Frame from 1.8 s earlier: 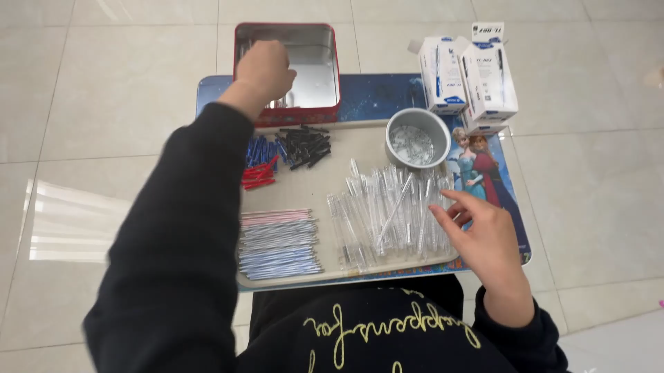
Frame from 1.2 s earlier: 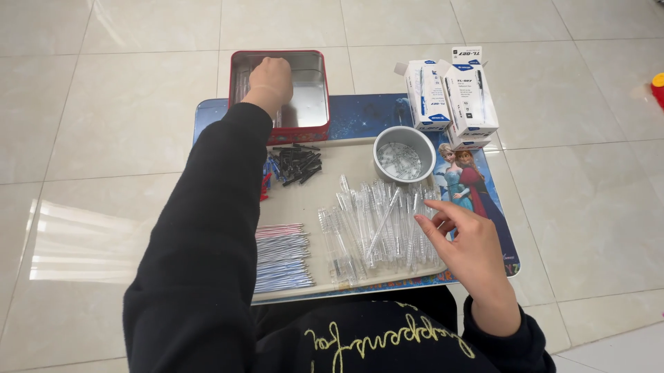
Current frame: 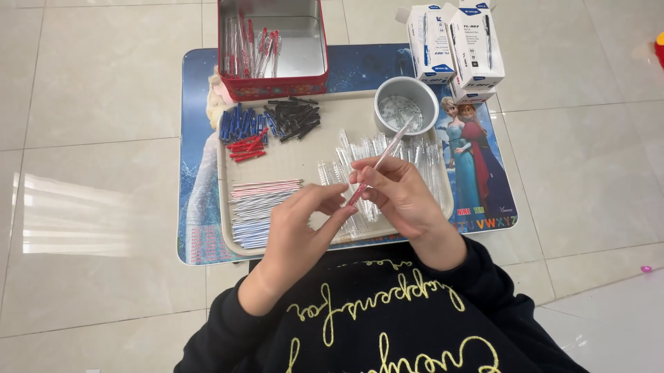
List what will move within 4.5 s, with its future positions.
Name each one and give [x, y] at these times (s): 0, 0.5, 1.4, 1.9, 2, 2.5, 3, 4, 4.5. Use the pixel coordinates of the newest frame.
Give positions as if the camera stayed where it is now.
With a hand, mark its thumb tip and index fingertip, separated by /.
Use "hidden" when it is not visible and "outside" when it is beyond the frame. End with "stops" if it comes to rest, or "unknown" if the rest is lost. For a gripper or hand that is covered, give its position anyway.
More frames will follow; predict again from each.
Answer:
clear pen barrel: [381, 160] [379, 181] [385, 183] [387, 179] [390, 183] [385, 176] [387, 173] [386, 181] [416, 170]
red pen clip: [356, 195] [347, 188] [352, 191] [349, 190] [346, 191] [346, 190] [332, 189] hidden hidden
left hand: [350, 211]/[348, 187] [336, 197]/[329, 186] [337, 194]/[341, 187] [332, 195]/[335, 194] [339, 195]/[340, 187] [334, 198]/[333, 200] [320, 199]/[322, 189] [319, 211]/[327, 182] [323, 217]/[341, 221]
right hand: [362, 169]/[353, 164] [369, 183]/[360, 178] [370, 188]/[363, 183] [370, 187]/[363, 175] [358, 188]/[350, 181] [366, 180]/[358, 182] [375, 176]/[370, 176] [348, 199]/[347, 193] [366, 189]/[365, 188]

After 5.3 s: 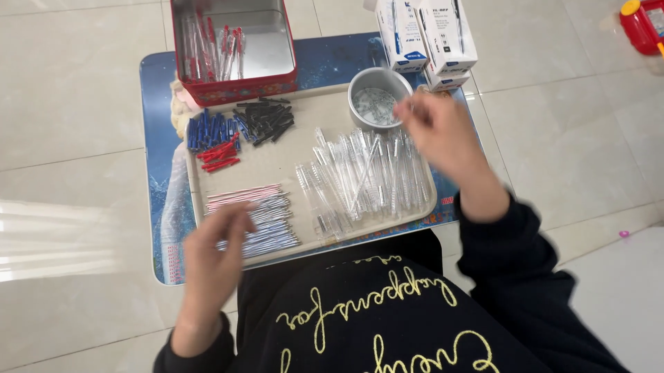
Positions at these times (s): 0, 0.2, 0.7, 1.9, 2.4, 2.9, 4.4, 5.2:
clear pen barrel: [405, 105] [383, 79] hidden hidden hidden hidden hidden hidden
red striped ink refill: [247, 207] [237, 185] hidden [248, 190] stops
clear pen barrel: hidden hidden hidden hidden hidden [352, 196] [338, 216] [340, 217]
red pen clip: hidden hidden hidden hidden hidden [299, 192] [310, 221] [306, 223]
left hand: [241, 218]/[256, 208] [211, 206]/[221, 198] [224, 194]/[232, 187] [227, 41]/[230, 44] [245, 44]/[251, 40] [344, 203]/[343, 184] [296, 223]/[294, 217] [290, 226]/[290, 224]
right hand: [394, 111]/[392, 121] [387, 96]/[391, 103] [389, 170]/[373, 156] [391, 164]/[412, 189] [396, 167]/[417, 192] [353, 198]/[358, 181] [331, 217]/[322, 214] [335, 218]/[327, 217]

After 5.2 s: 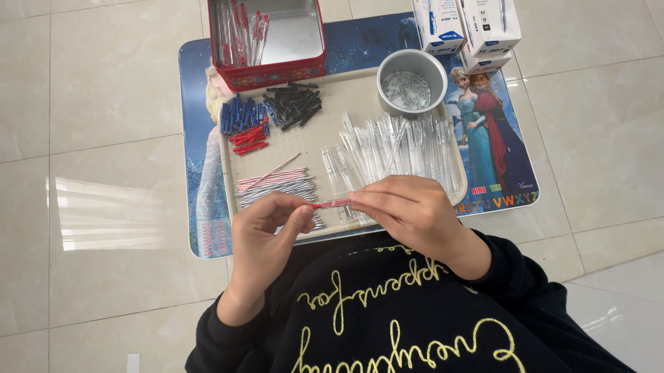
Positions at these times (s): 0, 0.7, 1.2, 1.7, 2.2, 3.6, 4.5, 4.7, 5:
clear pen barrel: [361, 201] [366, 187] [361, 190] [361, 189] [347, 187] [383, 160] hidden hidden hidden
red pen clip: [327, 205] [244, 153] [249, 147] [250, 149] hidden hidden hidden hidden hidden
red striped ink refill: hidden hidden hidden hidden [322, 201] [263, 168] stops
left hand: [311, 207]/[311, 206] [237, 164]/[235, 156] [236, 148]/[238, 144] [253, 156]/[252, 151] [324, 209]/[335, 196] [248, 172]/[255, 168] [250, 177]/[258, 172] [256, 175]/[262, 171] [282, 164]/[284, 156]
right hand: [355, 201]/[348, 200] [366, 188]/[359, 184] [363, 191]/[355, 185] [361, 191]/[354, 185] [341, 188]/[342, 192] [386, 164]/[375, 161] [397, 149]/[376, 162] [405, 147]/[383, 160] [416, 113]/[393, 115]

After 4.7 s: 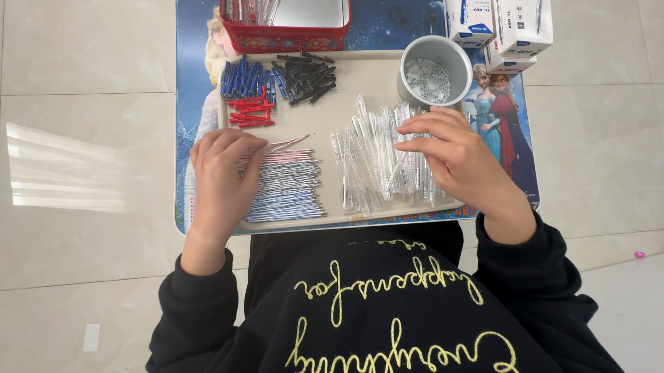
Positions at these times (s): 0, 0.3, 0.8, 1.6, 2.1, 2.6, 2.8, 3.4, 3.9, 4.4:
red striped ink refill: [272, 144] [267, 146] [260, 150] stops
clear pen barrel: hidden hidden hidden [352, 192] [322, 180] [323, 177] [335, 154] [382, 64] [380, 66] [380, 70]
red pen clip: hidden hidden hidden [375, 203] [317, 237] [329, 181] [335, 155] [358, 57] [357, 63] [358, 68]
left hand: [259, 150]/[266, 146] [295, 142]/[298, 134] [276, 16]/[276, 7] [352, 80]/[363, 65] [304, 213]/[320, 226] [335, 218]/[330, 230] [341, 177]/[340, 185] [338, 67]/[341, 52] [340, 73]/[344, 63] [339, 79]/[340, 74]
right hand: [426, 141]/[401, 151] [446, 106]/[422, 105] outside/[436, 4] [361, 80]/[349, 51] [386, 57]/[378, 43] [392, 62]/[382, 54] [387, 79]/[381, 64] [372, 78]/[365, 62] [373, 81]/[365, 68] [373, 80]/[365, 72]

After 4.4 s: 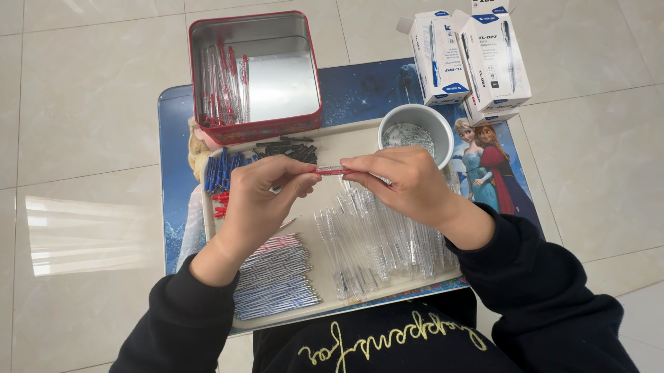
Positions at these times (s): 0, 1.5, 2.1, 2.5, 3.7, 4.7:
clear pen barrel: [353, 170] [346, 175] [352, 193] [375, 182] hidden hidden
red pen clip: [330, 172] [233, 206] hidden hidden hidden hidden
red striped ink refill: hidden hidden [324, 196] [339, 192] [265, 150] [244, 206]
left hand: [315, 176]/[315, 171] [222, 207]/[229, 201] [318, 207]/[324, 198] [309, 207]/[316, 201] [222, 164]/[230, 166] [211, 216]/[213, 211]
right hand: [351, 170]/[340, 166] [350, 174]/[339, 169] [352, 189]/[347, 189] [373, 182]/[365, 182] [358, 248]/[347, 258] [392, 157]/[388, 151]

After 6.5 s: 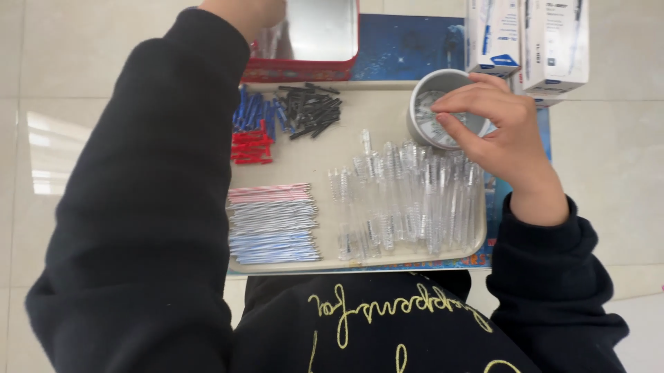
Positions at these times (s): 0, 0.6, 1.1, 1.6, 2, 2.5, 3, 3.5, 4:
clear pen barrel: hidden hidden [374, 99] [384, 119] [394, 116] [394, 120] [392, 120] [390, 123] [394, 118]
red pen clip: hidden hidden [342, 83] [371, 122] [370, 117] [371, 122] [367, 120] [362, 123] [336, 112]
right hand: [436, 116]/[435, 112] [433, 118]/[431, 121] [400, 123]/[414, 86] [387, 124]/[389, 113] [389, 124]/[393, 110] [390, 127]/[393, 112] [389, 127]/[391, 112] [386, 130]/[390, 116] [390, 123]/[394, 112]

